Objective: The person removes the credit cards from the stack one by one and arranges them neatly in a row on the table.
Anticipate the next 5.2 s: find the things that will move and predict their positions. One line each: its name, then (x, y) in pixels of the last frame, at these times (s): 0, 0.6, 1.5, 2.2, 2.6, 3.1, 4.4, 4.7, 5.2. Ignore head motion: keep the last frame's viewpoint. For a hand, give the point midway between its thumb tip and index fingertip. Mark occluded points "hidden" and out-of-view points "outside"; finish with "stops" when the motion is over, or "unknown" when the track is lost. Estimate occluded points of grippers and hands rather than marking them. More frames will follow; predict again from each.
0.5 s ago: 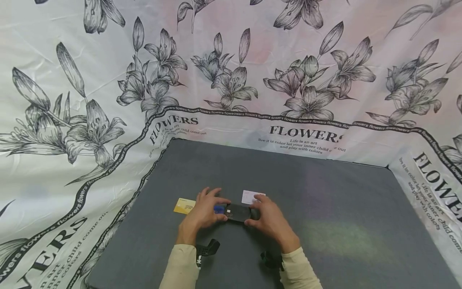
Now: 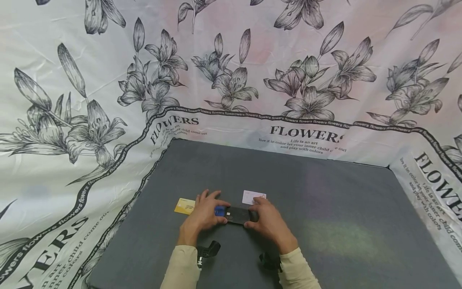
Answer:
left hand: (232, 212) (231, 213) (231, 213) (234, 209) (239, 204) (242, 198) (249, 192) stops
right hand: (251, 216) (250, 218) (250, 219) (256, 212) (265, 206) (269, 203) stops

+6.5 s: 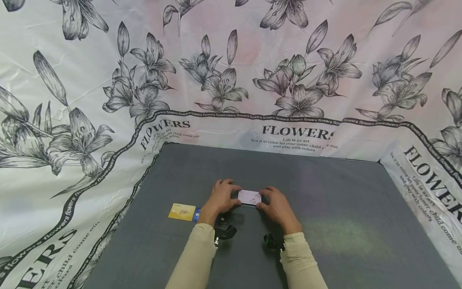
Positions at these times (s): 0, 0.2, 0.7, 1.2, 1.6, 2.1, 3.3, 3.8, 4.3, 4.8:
pink credit card: (250, 197) (250, 196) (251, 194) (254, 194) (255, 195) (259, 198) (260, 208) (260, 213) (258, 217) (258, 220)
left hand: (245, 194) (245, 193) (246, 191) (248, 191) (250, 192) (253, 195) (255, 206) (254, 211) (252, 215) (252, 219)
right hand: (262, 197) (263, 195) (264, 194) (267, 194) (269, 195) (272, 198) (274, 208) (273, 213) (271, 217) (271, 221)

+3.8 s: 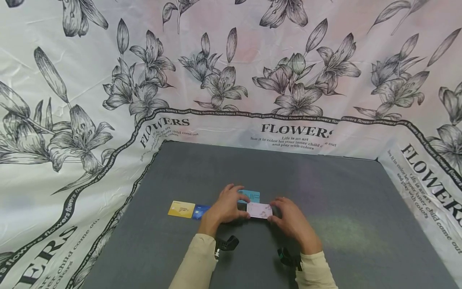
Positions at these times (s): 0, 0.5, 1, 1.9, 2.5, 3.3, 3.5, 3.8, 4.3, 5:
pink credit card: (259, 210) (258, 214) (257, 218) stops
left hand: (253, 209) (252, 213) (252, 216) (251, 218) (251, 217) (249, 207) (248, 204) (246, 199) (244, 191) (245, 187)
right hand: (272, 210) (271, 215) (270, 218) (270, 220) (270, 221) (270, 214) (270, 210) (270, 204) (269, 197) (267, 192)

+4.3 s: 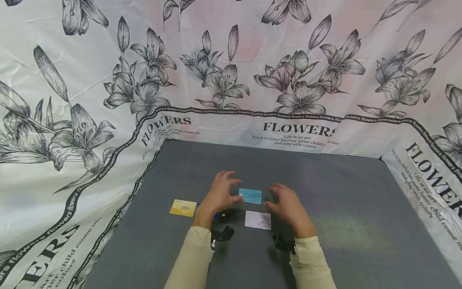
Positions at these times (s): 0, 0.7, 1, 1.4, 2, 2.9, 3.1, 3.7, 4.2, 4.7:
turquoise credit card: (250, 196) (250, 196) (250, 196) (250, 196) (250, 196) (250, 194) (251, 193) (253, 192) (257, 192) (263, 192)
left hand: (246, 190) (247, 186) (246, 187) (246, 190) (246, 194) (246, 192) (246, 190) (248, 190) (253, 190) (258, 190)

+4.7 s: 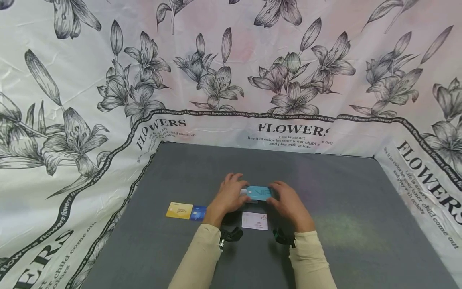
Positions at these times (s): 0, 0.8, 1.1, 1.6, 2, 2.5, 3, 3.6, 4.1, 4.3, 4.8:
turquoise credit card: (258, 193) (268, 196) (271, 197) (274, 201) (278, 204) (281, 208) (283, 214) (283, 219) (282, 221) stops
left hand: (254, 191) (262, 194) (264, 195) (268, 199) (271, 203) (274, 206) (276, 212) (275, 217) stops
right hand: (271, 192) (280, 195) (282, 197) (286, 201) (289, 204) (293, 207) (294, 212) (293, 217) (293, 219) stops

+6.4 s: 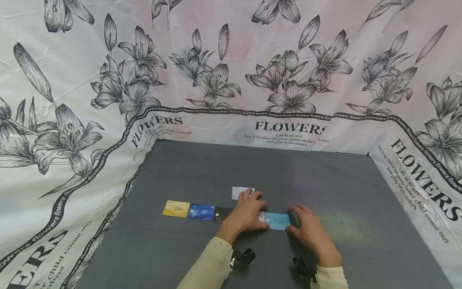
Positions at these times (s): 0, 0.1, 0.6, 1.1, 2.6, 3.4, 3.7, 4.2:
left hand: (271, 216) (271, 215) (269, 208) (264, 200) (242, 186) (238, 188) stops
right hand: (289, 218) (289, 216) (286, 210) (283, 203) (265, 191) (258, 192) stops

